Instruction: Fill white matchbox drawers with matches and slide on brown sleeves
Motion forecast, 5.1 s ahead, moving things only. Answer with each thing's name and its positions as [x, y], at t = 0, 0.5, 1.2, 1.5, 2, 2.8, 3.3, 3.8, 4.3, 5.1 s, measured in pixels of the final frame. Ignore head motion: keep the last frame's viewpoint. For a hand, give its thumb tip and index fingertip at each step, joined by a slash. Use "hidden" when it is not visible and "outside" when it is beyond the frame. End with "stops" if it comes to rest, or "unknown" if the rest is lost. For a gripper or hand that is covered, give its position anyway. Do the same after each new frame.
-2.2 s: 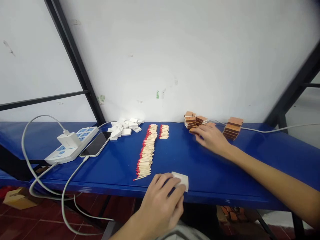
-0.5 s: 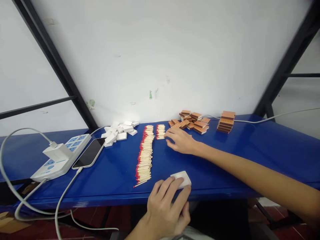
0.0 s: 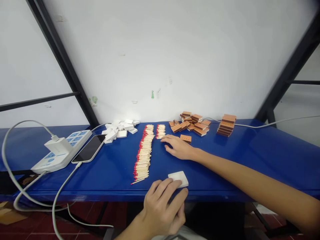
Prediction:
left hand: [179, 201]/[187, 191] [179, 201]/[187, 192] [182, 201]/[186, 181] stops

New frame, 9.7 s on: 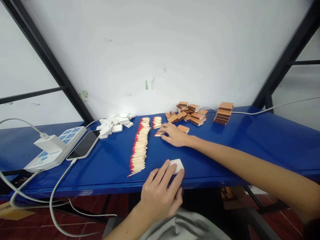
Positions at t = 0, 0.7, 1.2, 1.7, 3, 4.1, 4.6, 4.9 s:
small bunch of red-tipped matches: [158, 134] [159, 135] [160, 135] [160, 135] [159, 135] [158, 138] [159, 139] [160, 141]
right hand: [161, 136]/[157, 135] [166, 134]/[158, 133] [166, 132]/[160, 132] [165, 132]/[159, 132] [165, 132]/[160, 132] [160, 138]/[156, 135] [161, 140]/[158, 142] unknown

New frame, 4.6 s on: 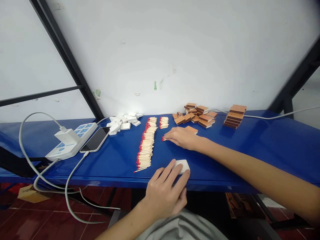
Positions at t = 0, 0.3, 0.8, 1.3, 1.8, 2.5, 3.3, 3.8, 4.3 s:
small bunch of red-tipped matches: [166, 139] [166, 140] [168, 142] [169, 141] [168, 141] [168, 142] [170, 140] [173, 157] [176, 164]
left hand: [183, 188]/[189, 172] [183, 188]/[189, 173] [183, 188]/[189, 172] [183, 188]/[189, 173] [183, 189]/[189, 173] [183, 188]/[189, 172] [180, 187]/[188, 172] [176, 188]/[182, 173] [173, 175]/[175, 160]

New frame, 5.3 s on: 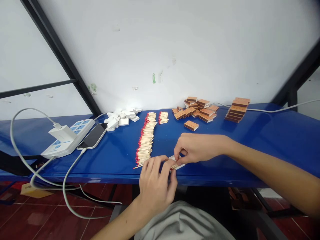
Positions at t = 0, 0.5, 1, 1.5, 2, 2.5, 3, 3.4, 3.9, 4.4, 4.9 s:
left hand: [172, 170]/[175, 164] [173, 170]/[174, 166] [170, 180]/[178, 175] [168, 190]/[179, 189] [170, 188]/[179, 188] stops
right hand: [179, 164]/[179, 167] [181, 166]/[183, 169] [167, 128]/[167, 128] [167, 126]/[167, 127] [164, 123]/[164, 121] [165, 126]/[164, 123] [163, 127]/[160, 126] [164, 126]/[161, 128] [168, 125]/[160, 124] [165, 126]/[159, 125] [165, 125]/[160, 125]

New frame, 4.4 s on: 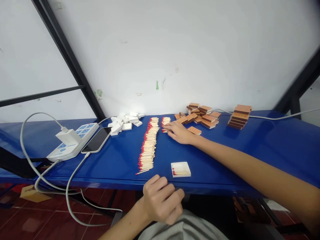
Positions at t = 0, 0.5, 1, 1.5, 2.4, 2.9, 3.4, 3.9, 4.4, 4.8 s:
right hand: [167, 131]/[162, 130] [167, 130]/[162, 130] [169, 130]/[163, 127] [167, 131]/[165, 132] [168, 131]/[163, 129] [171, 130]/[164, 128] [170, 129]/[173, 133] [170, 131]/[168, 132] [170, 134]/[169, 136] [170, 135]/[168, 136]

